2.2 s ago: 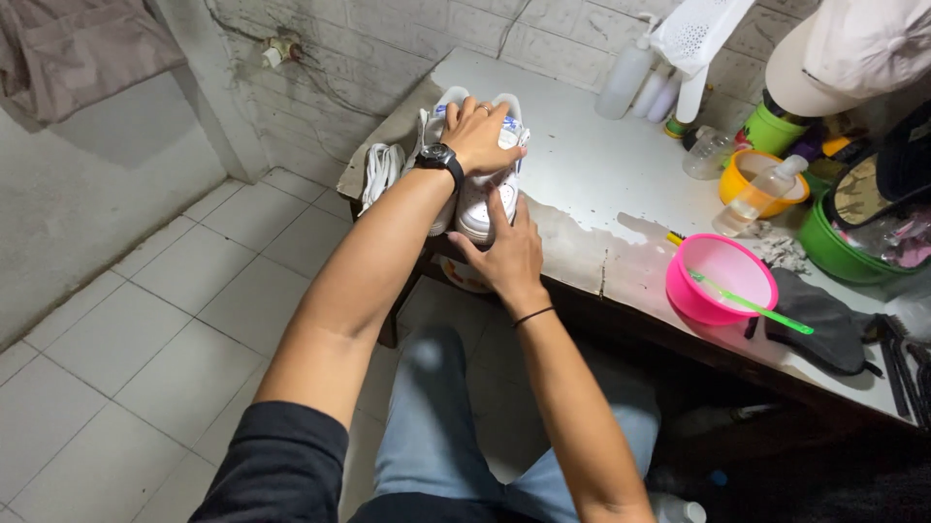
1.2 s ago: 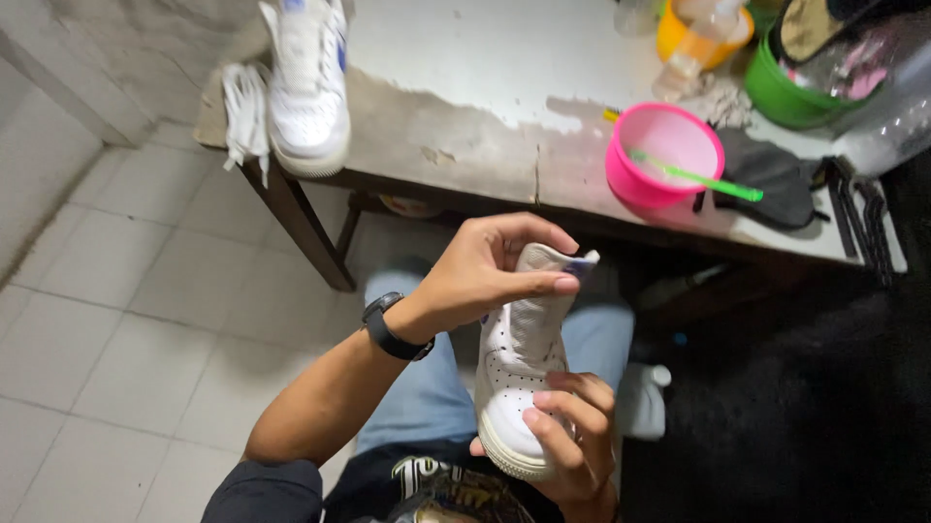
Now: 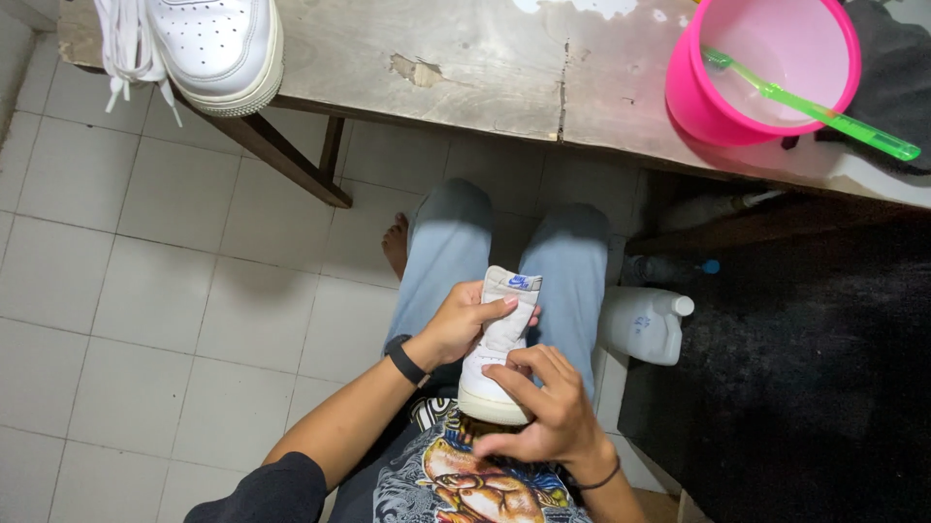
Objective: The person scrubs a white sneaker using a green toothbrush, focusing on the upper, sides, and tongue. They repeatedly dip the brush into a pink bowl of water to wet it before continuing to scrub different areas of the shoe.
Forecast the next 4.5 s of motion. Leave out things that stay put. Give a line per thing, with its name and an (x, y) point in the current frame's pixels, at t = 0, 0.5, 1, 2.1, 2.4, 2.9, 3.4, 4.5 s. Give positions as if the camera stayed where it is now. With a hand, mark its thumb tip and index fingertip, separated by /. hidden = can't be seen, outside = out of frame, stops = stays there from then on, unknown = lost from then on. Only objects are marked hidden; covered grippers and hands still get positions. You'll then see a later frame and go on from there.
white sneaker with blue logo: (498, 349) (525, 322) (522, 320) (495, 373) stops
green toothbrush: (812, 106) (812, 106) (854, 96) (596, 305) (554, 339) (556, 319) (559, 316) (542, 338)
left hand: (517, 304)/(528, 299) (538, 253)/(554, 247) (534, 250)/(553, 248) (512, 320)/(526, 331) (499, 309)/(514, 318) (498, 308)/(517, 316) (486, 311)/(505, 314) (473, 308)/(496, 306)
right hand: (469, 458)/(491, 371) (845, 117)/(915, 105) (887, 112)/(884, 107) (746, 273)/(767, 257) (555, 334)/(584, 324) (556, 314)/(582, 310) (561, 308)/(583, 308) (542, 329)/(564, 324)

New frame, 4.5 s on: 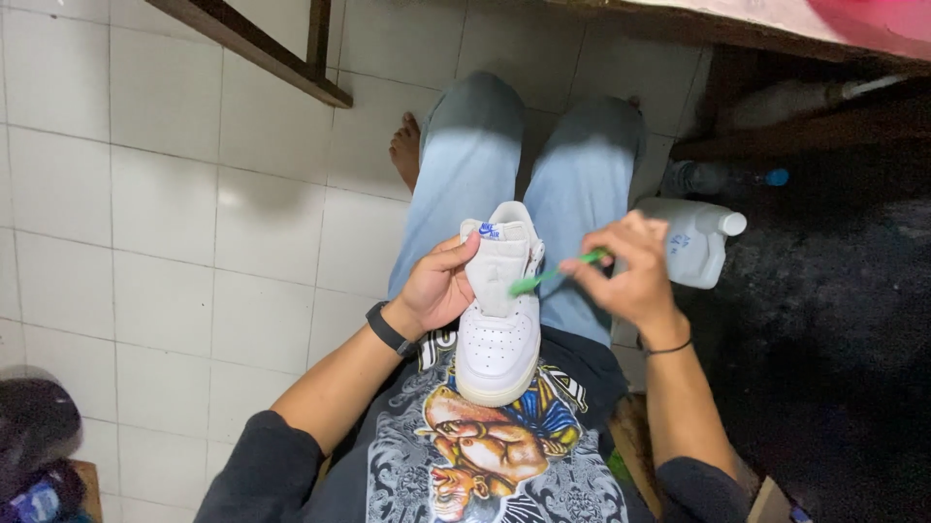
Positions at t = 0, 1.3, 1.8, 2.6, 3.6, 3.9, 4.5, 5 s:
green toothbrush: (560, 270) (568, 244) (568, 240) (583, 221) (562, 241) (578, 228) (565, 254) (563, 275)
left hand: (480, 233)/(507, 230) (491, 233)/(517, 231) (492, 233)/(518, 231) (493, 232)/(516, 227) (501, 233)/(522, 231) (499, 233)/(520, 231) (505, 233)/(530, 230) (506, 231)/(531, 229)
right hand: (559, 261)/(587, 256) (570, 233)/(596, 230) (568, 233)/(591, 231) (585, 215)/(611, 218) (564, 233)/(592, 228) (584, 216)/(610, 218) (570, 244)/(596, 244) (565, 264)/(594, 265)

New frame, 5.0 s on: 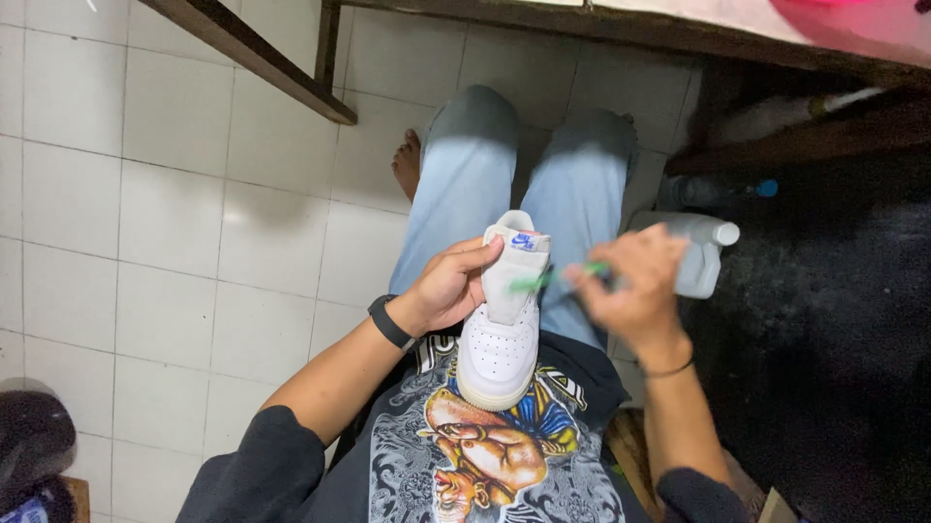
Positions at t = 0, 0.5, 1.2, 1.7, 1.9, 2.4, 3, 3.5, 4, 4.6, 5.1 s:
green toothbrush: (560, 278) (554, 296) (552, 270) (537, 292) (543, 286) (537, 294) (531, 302) (537, 293) (554, 269) (581, 241) (579, 247)
left hand: (503, 236)/(528, 234) (506, 239)/(530, 238) (488, 243)/(497, 257) (466, 233)/(491, 239) (468, 231)/(490, 238) (472, 231)/(495, 236) (492, 243)/(517, 239) (502, 246)/(526, 242) (504, 246)/(529, 238) (500, 244)/(526, 233) (503, 239)/(528, 243)
right hand: (562, 266)/(590, 267) (554, 284)/(586, 279) (549, 263)/(579, 250) (537, 283)/(565, 272) (542, 276)/(570, 267) (536, 283)/(568, 274) (529, 294)/(556, 282) (539, 286)/(570, 274) (555, 263)/(588, 259) (586, 231)/(614, 236) (587, 238)/(614, 240)

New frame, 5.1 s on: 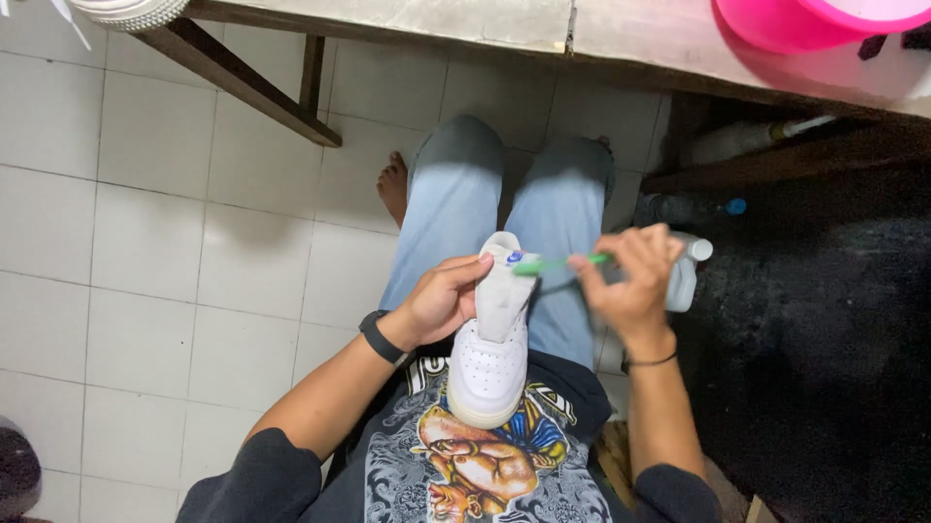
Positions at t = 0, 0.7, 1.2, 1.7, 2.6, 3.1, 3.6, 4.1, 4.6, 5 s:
green toothbrush: (563, 264) outside outside (732, 193) (538, 285) (528, 292) (526, 294) (527, 291) (527, 298) (546, 292)
left hand: (490, 258)/(514, 261) (519, 254)/(510, 277) (523, 252)/(521, 274) (510, 253)/(511, 280) (514, 256)/(513, 281) (519, 249)/(508, 279) (521, 254)/(506, 288) (519, 246)/(512, 291) (516, 232)/(521, 302) (523, 236)/(522, 297)
right hand: (570, 256)/(595, 258) outside outside (752, 182)/(804, 181) (546, 272)/(580, 270) (536, 284)/(572, 276) (537, 288)/(570, 281) (536, 283)/(571, 276) (536, 290)/(569, 284) (558, 283)/(596, 278)

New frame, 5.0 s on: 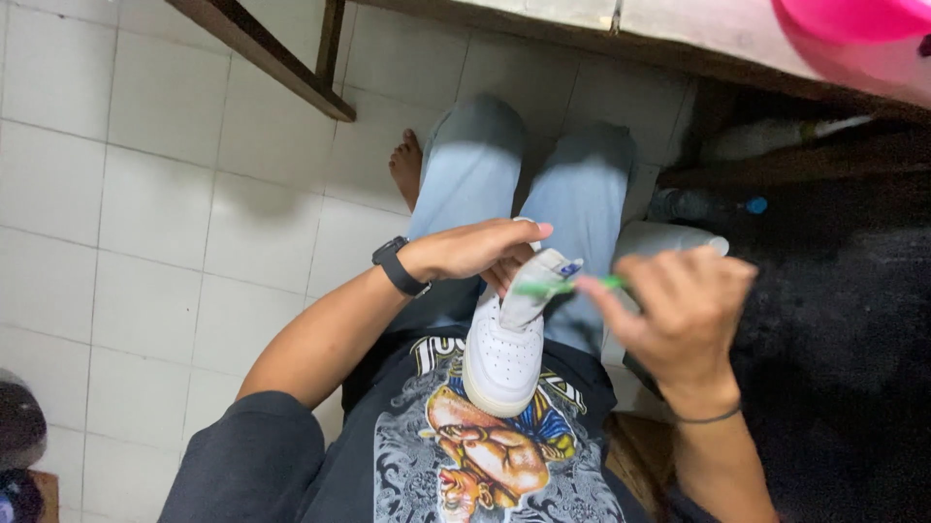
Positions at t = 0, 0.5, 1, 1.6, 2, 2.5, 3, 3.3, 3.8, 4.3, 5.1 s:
white sneaker with blue logo: (509, 323) (509, 322) (483, 271) (458, 242) (471, 190) (517, 211) (542, 239) (554, 237) (550, 238) (553, 215) (551, 212)
green toothbrush: (572, 286) (566, 318) (635, 276) (553, 259) (522, 231) (546, 238) (612, 228) (631, 221) (611, 232) (608, 232) (593, 244)
left hand: (550, 226)/(543, 289) (554, 260)/(499, 269) (427, 173)/(488, 256) (371, 226)/(455, 209) (399, 216)/(449, 168) (419, 187)/(510, 175) (522, 172)/(594, 212) (540, 165)/(606, 211) (550, 175)/(597, 205) (537, 211)/(573, 192) (517, 224)/(562, 182)
right hand: (584, 278)/(625, 275) (574, 315)/(606, 317) (647, 278)/(699, 280) (559, 252)/(582, 264) (521, 228)/(554, 242) (547, 231)/(584, 231) (611, 218)/(647, 207) (634, 210)/(667, 198) (611, 220)/(644, 206) (614, 229)/(644, 240) (600, 262)/(598, 296)

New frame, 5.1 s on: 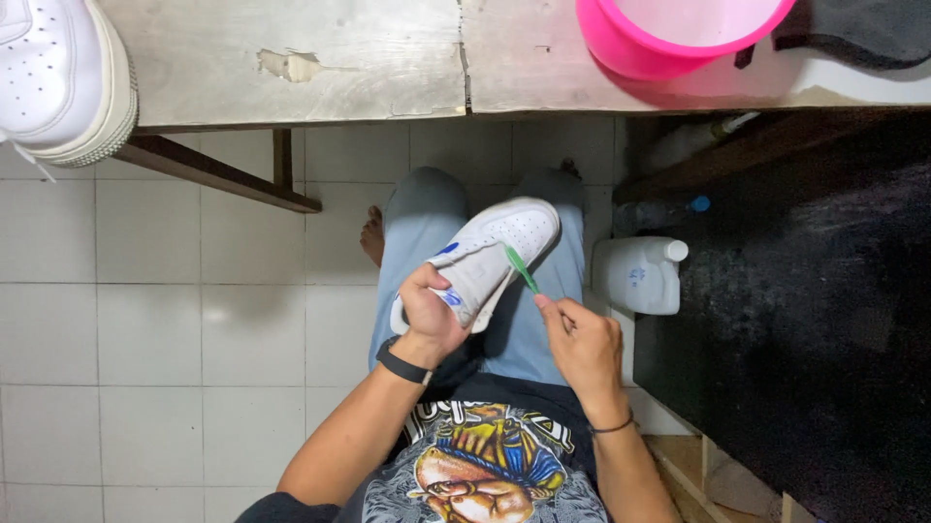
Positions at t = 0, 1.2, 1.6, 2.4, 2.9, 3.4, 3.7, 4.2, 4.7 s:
white sneaker with blue logo: (482, 264) (476, 269) (483, 279) (480, 277) (483, 277) (479, 275) (475, 275) stops
green toothbrush: (532, 283) (547, 299) (560, 259) (549, 255) (556, 243) (545, 245) (510, 274) (509, 268) (501, 274)
left hand: (450, 283)/(487, 235) (443, 272)/(481, 243) (437, 248)/(489, 239) (420, 235)/(499, 232) (423, 236)/(501, 235) (404, 243)/(491, 232) (371, 252)/(484, 229) (360, 268)/(472, 232) (352, 274)/(468, 234)
right hand: (542, 299)/(550, 330) (559, 308)/(558, 323) (587, 251)/(590, 245) (550, 251)/(569, 233) (549, 246)/(568, 233) (547, 244)/(567, 239) (510, 271)/(533, 265) (515, 267)/(537, 264) (507, 276)/(527, 273)

